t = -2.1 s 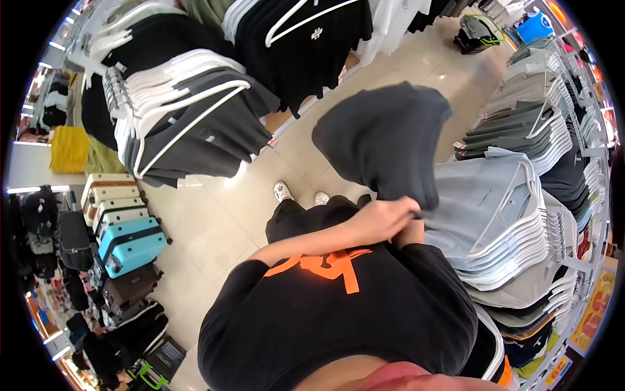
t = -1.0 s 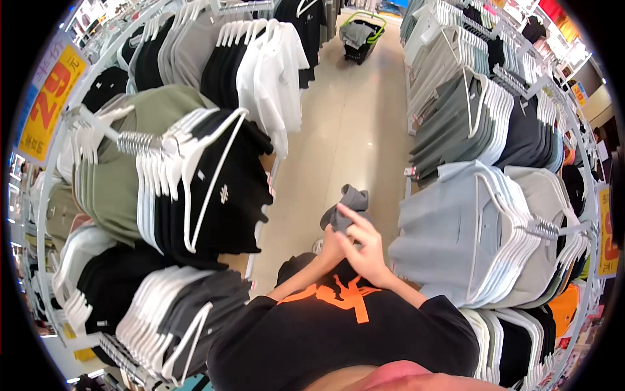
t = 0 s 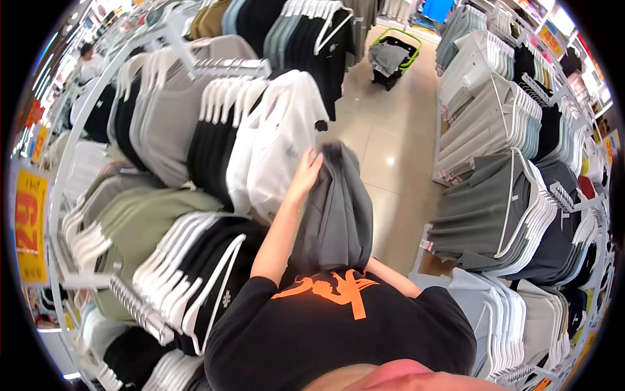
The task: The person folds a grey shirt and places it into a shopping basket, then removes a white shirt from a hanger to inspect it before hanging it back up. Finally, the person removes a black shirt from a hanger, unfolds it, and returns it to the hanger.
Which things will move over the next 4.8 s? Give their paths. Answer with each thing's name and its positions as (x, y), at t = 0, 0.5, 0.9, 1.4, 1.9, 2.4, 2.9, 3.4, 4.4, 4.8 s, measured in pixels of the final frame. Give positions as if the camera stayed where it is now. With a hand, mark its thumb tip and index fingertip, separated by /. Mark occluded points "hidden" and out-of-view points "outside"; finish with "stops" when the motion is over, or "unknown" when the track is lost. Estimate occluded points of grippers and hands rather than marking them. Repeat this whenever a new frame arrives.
dark grey T-shirt: (334, 213) (372, 190) (398, 128) (404, 103) (414, 61) (411, 50) (421, 43) (420, 52) (417, 72) (417, 72)
grey-green T-shirt: (387, 58) (387, 58) (387, 58) (387, 58) (387, 58) (387, 58) (387, 58) (391, 58) (386, 80) (378, 81)
left hand: (320, 155)/(319, 152) (360, 155)/(355, 157) (385, 110)/(386, 116) (398, 88)/(402, 88) (413, 49)/(410, 48) (411, 39)/(407, 38) (415, 30)/(413, 33) (408, 33)/(406, 34) (386, 50)/(384, 49) (383, 51)/(381, 49)
right hand: (317, 244)/(312, 236) (372, 174)/(371, 170) (391, 109)/(392, 107) (401, 77)/(401, 75) (414, 45)/(416, 42) (413, 34)/(414, 32) (416, 28)/(418, 27) (414, 40)/(416, 38) (413, 59)/(412, 61) (412, 86)/(416, 86)

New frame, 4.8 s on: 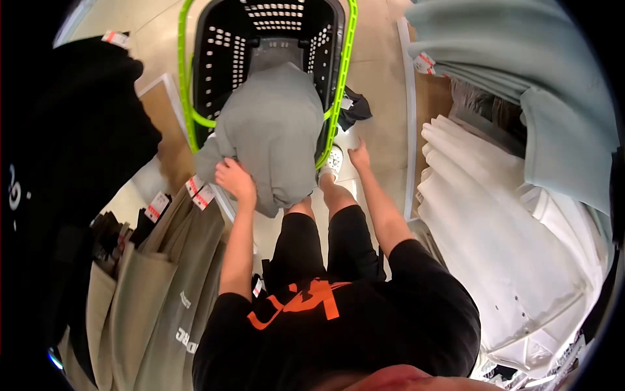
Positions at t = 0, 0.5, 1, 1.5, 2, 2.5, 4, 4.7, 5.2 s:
dark grey T-shirt: (353, 108) (350, 103) (383, 127) hidden (254, 319) (257, 220) outside outside hidden
grey-green T-shirt: (268, 135) (249, 145) (269, 139) (254, 172) (219, 258) (246, 266) (361, 284) (143, 233) (145, 299)
left hand: (237, 163)/(227, 163) (222, 157)/(215, 158) (236, 174)/(233, 174) (224, 320)/(216, 304) outside outside outside unknown
right hand: (349, 149)/(359, 136) (345, 114)/(343, 113) (401, 164)/(395, 162) outside (214, 241)/(208, 218) (314, 262)/(311, 236) unknown

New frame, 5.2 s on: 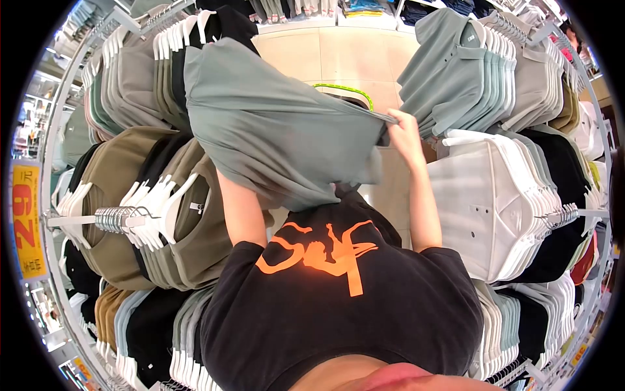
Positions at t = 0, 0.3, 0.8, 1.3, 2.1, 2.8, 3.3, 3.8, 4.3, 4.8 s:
grey-green T-shirt: (283, 132) (302, 130) (400, 173) (430, 306) outside outside outside outside outside outside
left hand: (276, 82)/(268, 67) (276, 100)/(269, 88) (346, 141)/(345, 131) (427, 241)/(431, 232) (365, 380)/(364, 384) outside outside outside outside outside
right hand: (390, 122)/(382, 118) (417, 120)/(410, 119) (490, 215)/(490, 218) (453, 360)/(453, 361) outside outside outside outside outside outside

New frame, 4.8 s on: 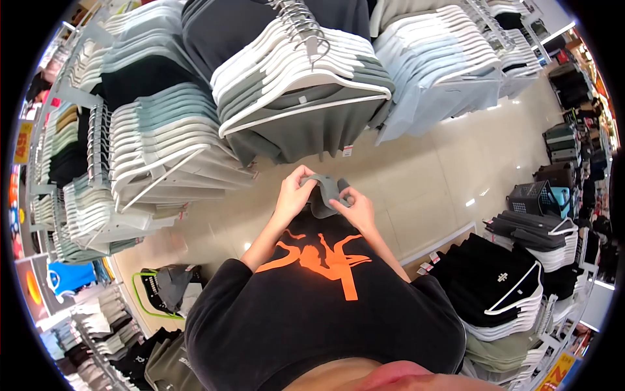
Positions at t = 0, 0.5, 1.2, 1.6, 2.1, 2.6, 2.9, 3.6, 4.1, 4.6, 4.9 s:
grey-green T-shirt: (326, 194) (311, 172) (294, 159) (282, 159) (284, 156) (280, 142) (282, 147) (314, 139) (328, 125) (327, 131) (317, 129)
white plastic hanger: (307, 92) (307, 92) (307, 92) (307, 92) (294, 109) (328, 89) (329, 77) (333, 95) (342, 83) (317, 89) (317, 89)
left hand: (315, 178)/(314, 178) (266, 165)/(269, 158) (237, 152)/(243, 145) (223, 140)/(230, 139) (218, 136)/(222, 138) (292, 87)/(286, 84) (313, 77)/(308, 71) (332, 74)/(316, 74) (333, 73)/(316, 71) (267, 155)/(259, 159) (293, 198)/(295, 204)
right hand: (333, 201)/(344, 199) (336, 156)/(340, 154) (328, 149)/(325, 145) (300, 128)/(292, 124) (310, 110)/(302, 118) (316, 113)/(309, 118) (317, 123)/(310, 126) (377, 111)/(374, 105) (407, 98)/(404, 93) (376, 127)/(379, 129) (398, 160)/(399, 163)

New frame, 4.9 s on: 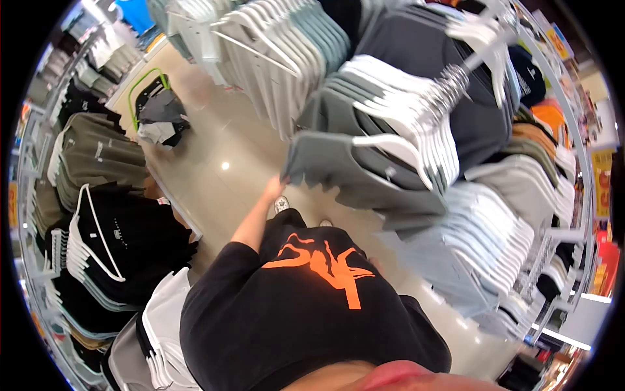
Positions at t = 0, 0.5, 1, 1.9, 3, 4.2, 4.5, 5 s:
dark grey T-shirt: (162, 108) (162, 108) (162, 108) (162, 108) (161, 111) (125, 103) (130, 115) (144, 157)
left hand: (289, 178)/(285, 182) (212, 234)/(207, 233) (216, 224)/(216, 227) (160, 148)/(161, 147) (147, 115)/(148, 120) (105, 96)/(102, 109) (128, 126)/(119, 135) (108, 150)/(103, 151)
right hand: (368, 257)/(367, 259) (314, 181)/(322, 168) (237, 156)/(234, 155) (205, 107)/(207, 108) (167, 86)/(168, 88) (112, 85)/(112, 93) (112, 98)/(112, 109) (125, 148)/(127, 155)

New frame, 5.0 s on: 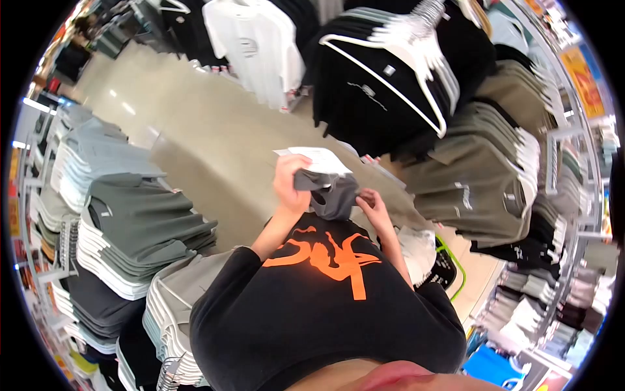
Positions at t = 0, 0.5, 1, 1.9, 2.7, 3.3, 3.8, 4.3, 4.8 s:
dark grey T-shirt: (330, 192) (217, 155) (170, 96) (139, 65) (132, 63) (135, 31) (132, 31) (133, 23) (138, 21)
left hand: (305, 169)/(305, 163) (194, 139)/(191, 114) (146, 83)/(143, 75) (109, 67)/(107, 63) (116, 57)/(116, 56) (122, 26)/(123, 25) (127, 22)/(128, 22) (127, 16)/(128, 16) (136, 11)/(138, 12)
right hand: (361, 196)/(361, 189) (243, 111)/(233, 109) (160, 106)/(156, 99) (142, 50)/(144, 48) (130, 51)/(133, 49) (131, 24)/(132, 24) (125, 23)/(127, 20) (135, 10)/(139, 8) (136, 12)/(138, 12)

